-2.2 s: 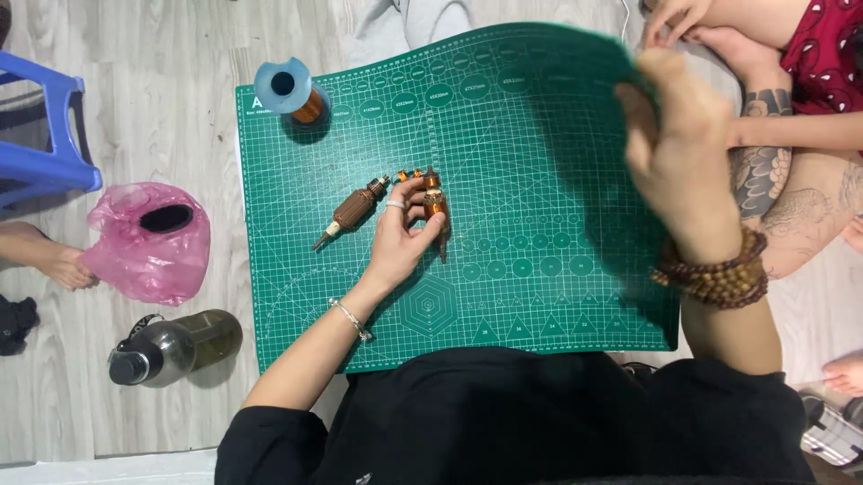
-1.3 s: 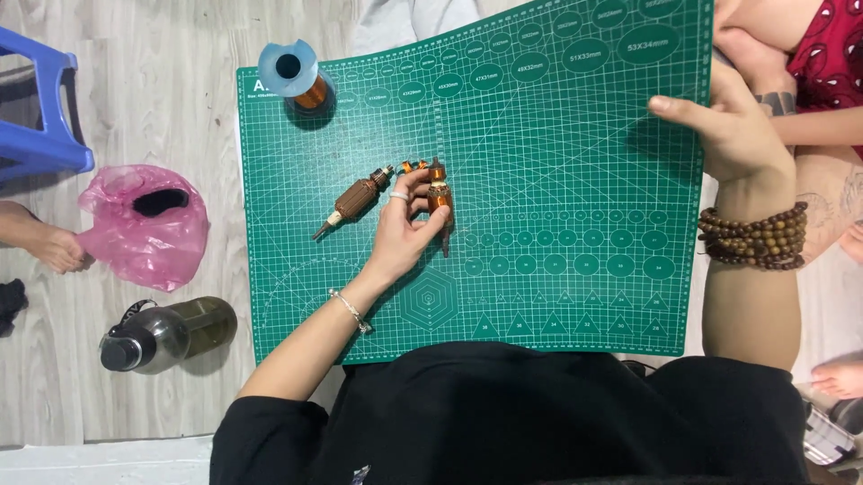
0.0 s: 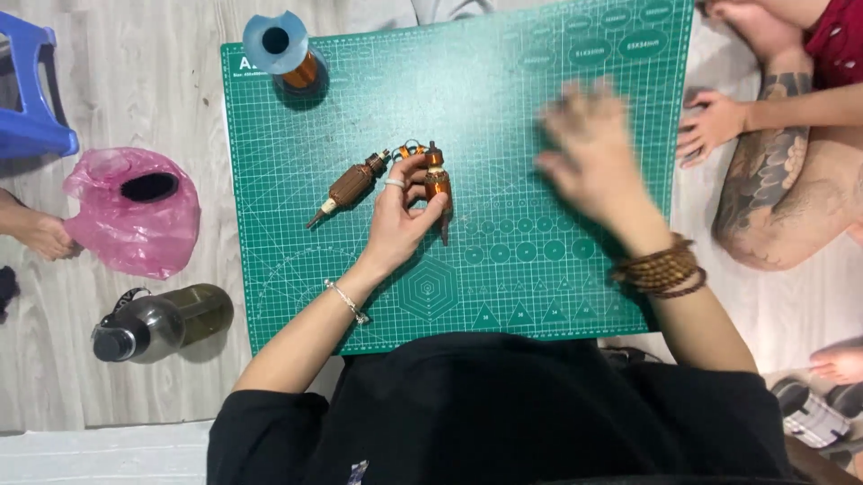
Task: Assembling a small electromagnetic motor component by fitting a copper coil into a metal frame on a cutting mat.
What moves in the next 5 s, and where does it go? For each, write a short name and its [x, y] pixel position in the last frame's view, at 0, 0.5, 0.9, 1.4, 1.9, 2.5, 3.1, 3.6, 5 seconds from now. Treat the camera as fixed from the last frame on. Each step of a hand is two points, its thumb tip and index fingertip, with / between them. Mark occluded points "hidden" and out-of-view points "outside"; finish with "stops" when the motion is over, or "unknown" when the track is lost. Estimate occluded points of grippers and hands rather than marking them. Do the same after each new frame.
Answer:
right hand: [537, 157]/[538, 107] [499, 191]/[502, 131] [510, 181]/[505, 126] [529, 144]/[528, 100] [660, 64]/[669, 35] [662, 68]/[656, 57] [678, 80]/[665, 87] [693, 59]/[693, 43] [451, 196]/[454, 195]

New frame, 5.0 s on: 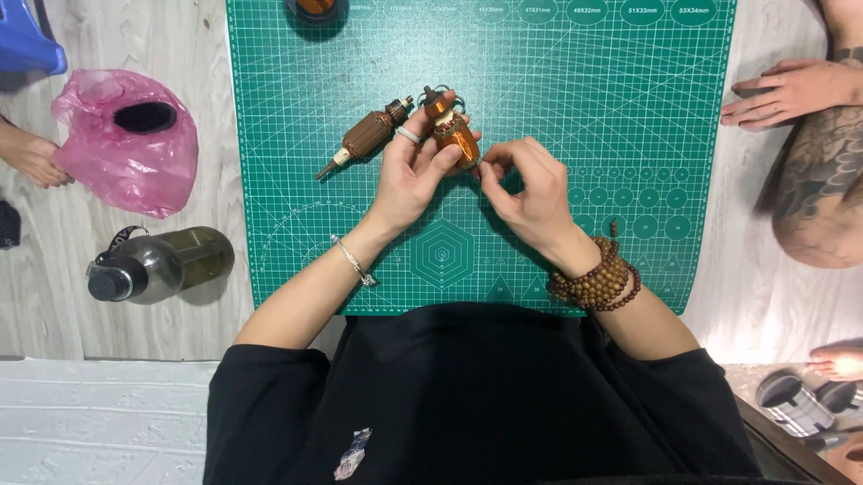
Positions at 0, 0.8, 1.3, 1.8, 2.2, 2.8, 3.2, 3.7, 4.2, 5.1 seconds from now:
copper-wound motor rotor: [454, 136] [456, 132] [463, 143] [470, 153] [468, 142] [474, 151] [473, 153] [469, 149] [468, 152] [464, 146]
left hand: [460, 148]/[450, 95] [470, 154]/[448, 98] [483, 166]/[457, 104] [487, 177]/[474, 116] [487, 174]/[471, 120] [487, 178]/[481, 124] [488, 182]/[483, 129] [480, 173]/[478, 121] [480, 174]/[481, 117] [471, 163]/[467, 110]
right hand: [480, 161]/[483, 161] [483, 151]/[481, 145] [485, 159]/[485, 154] [487, 162]/[490, 162] [503, 155]/[503, 143] [497, 154]/[498, 157] [494, 155]/[492, 158] [496, 168]/[501, 187] [500, 166]/[491, 183] [515, 178]/[490, 171]

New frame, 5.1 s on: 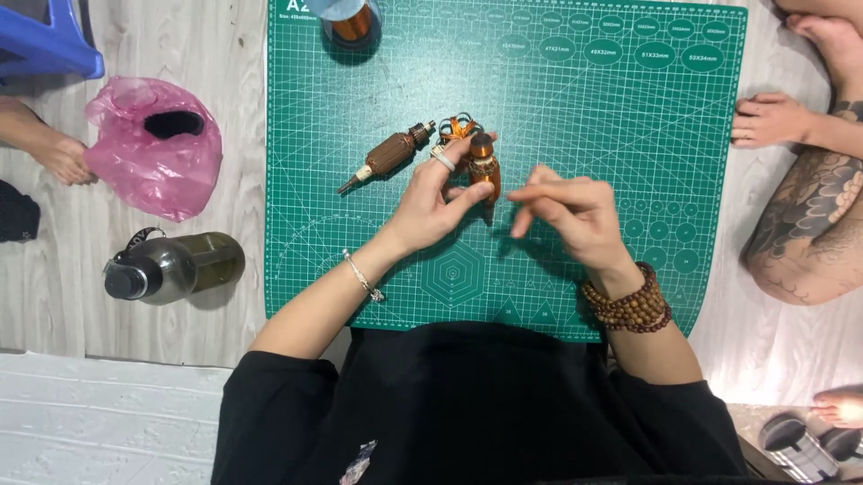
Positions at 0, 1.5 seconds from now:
copper-wound motor rotor: [484, 170] [454, 138]
left hand: [491, 186]/[489, 136] [464, 150]/[451, 103]
right hand: [534, 203]/[509, 195] [617, 115]/[609, 100]

